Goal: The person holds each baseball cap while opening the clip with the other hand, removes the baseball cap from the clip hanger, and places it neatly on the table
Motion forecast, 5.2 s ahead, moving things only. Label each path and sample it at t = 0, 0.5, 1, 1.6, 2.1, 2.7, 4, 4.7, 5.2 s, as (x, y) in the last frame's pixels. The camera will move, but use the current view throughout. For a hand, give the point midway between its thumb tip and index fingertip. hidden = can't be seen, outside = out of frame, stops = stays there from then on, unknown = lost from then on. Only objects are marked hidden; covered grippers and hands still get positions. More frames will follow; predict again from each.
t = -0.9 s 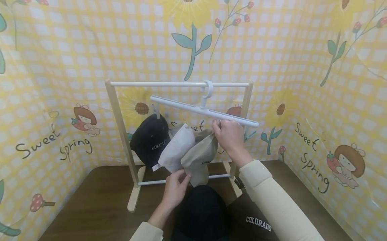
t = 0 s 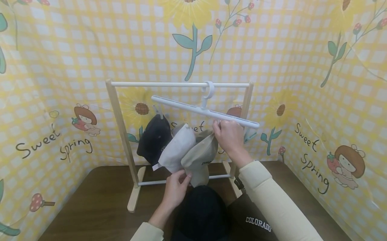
khaki baseball cap: (199, 158) (199, 158) (199, 158) (199, 158) (197, 159) (197, 158) (196, 160) (198, 161) (204, 164)

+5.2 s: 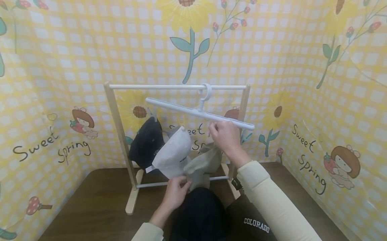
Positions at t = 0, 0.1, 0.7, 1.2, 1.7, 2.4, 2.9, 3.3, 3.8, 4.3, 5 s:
khaki baseball cap: (202, 166) (202, 166) (202, 168) (203, 170) (208, 172) (207, 173) stops
white baseball cap: (173, 153) (173, 153) (173, 153) (173, 153) (173, 153) (173, 153) (173, 153) (171, 155) (172, 157) (173, 161) (171, 166)
left hand: (185, 182) (185, 182) (184, 181) (184, 178) (185, 173) (185, 172) (180, 180) (173, 179) (171, 171) (172, 176) (171, 180)

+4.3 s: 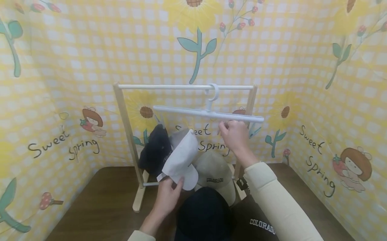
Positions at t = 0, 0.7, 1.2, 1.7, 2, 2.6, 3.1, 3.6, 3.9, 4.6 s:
white clip hanger: (209, 114) (209, 114) (207, 113) (204, 112) (202, 111) stops
left hand: (179, 175) (177, 179) (176, 181) stops
right hand: (217, 128) (215, 126) (213, 123) (213, 119) (213, 125) (194, 128) (183, 129) stops

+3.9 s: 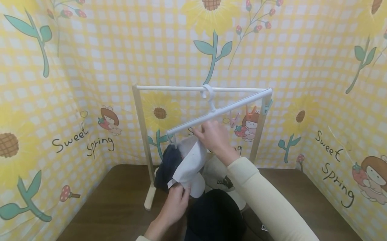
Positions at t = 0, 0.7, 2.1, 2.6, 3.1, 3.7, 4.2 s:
white baseball cap: (191, 166) (190, 166) (190, 168) (187, 170) (180, 175) (172, 183) (166, 196)
left hand: (186, 183) (187, 183) (184, 184) (179, 187) (169, 191) (157, 196) (151, 204)

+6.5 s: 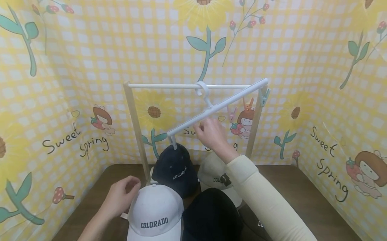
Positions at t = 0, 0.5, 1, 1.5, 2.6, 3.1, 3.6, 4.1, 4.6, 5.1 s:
navy baseball cap: (174, 170) (174, 170) (173, 171) (173, 170) (160, 161) (160, 160) (161, 161) (163, 163) stops
white clip hanger: (211, 109) (212, 109) (212, 110) (213, 110) (215, 114) (216, 114) stops
left hand: (137, 183) (151, 183) (155, 182) (156, 182) (147, 167) (147, 168) (148, 169) (148, 170) stops
right hand: (194, 130) (193, 130) (192, 131) (192, 131) (188, 131) (180, 131) (168, 131) stops

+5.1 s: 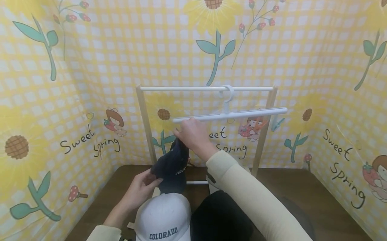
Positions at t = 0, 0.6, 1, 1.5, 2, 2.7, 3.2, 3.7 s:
navy baseball cap: (172, 165) (172, 166) (173, 167) (173, 167) (175, 171) (179, 175) (176, 174) (176, 172)
left hand: (159, 173) (159, 174) (160, 174) (160, 175) (161, 177) (164, 180) (160, 178) (157, 182)

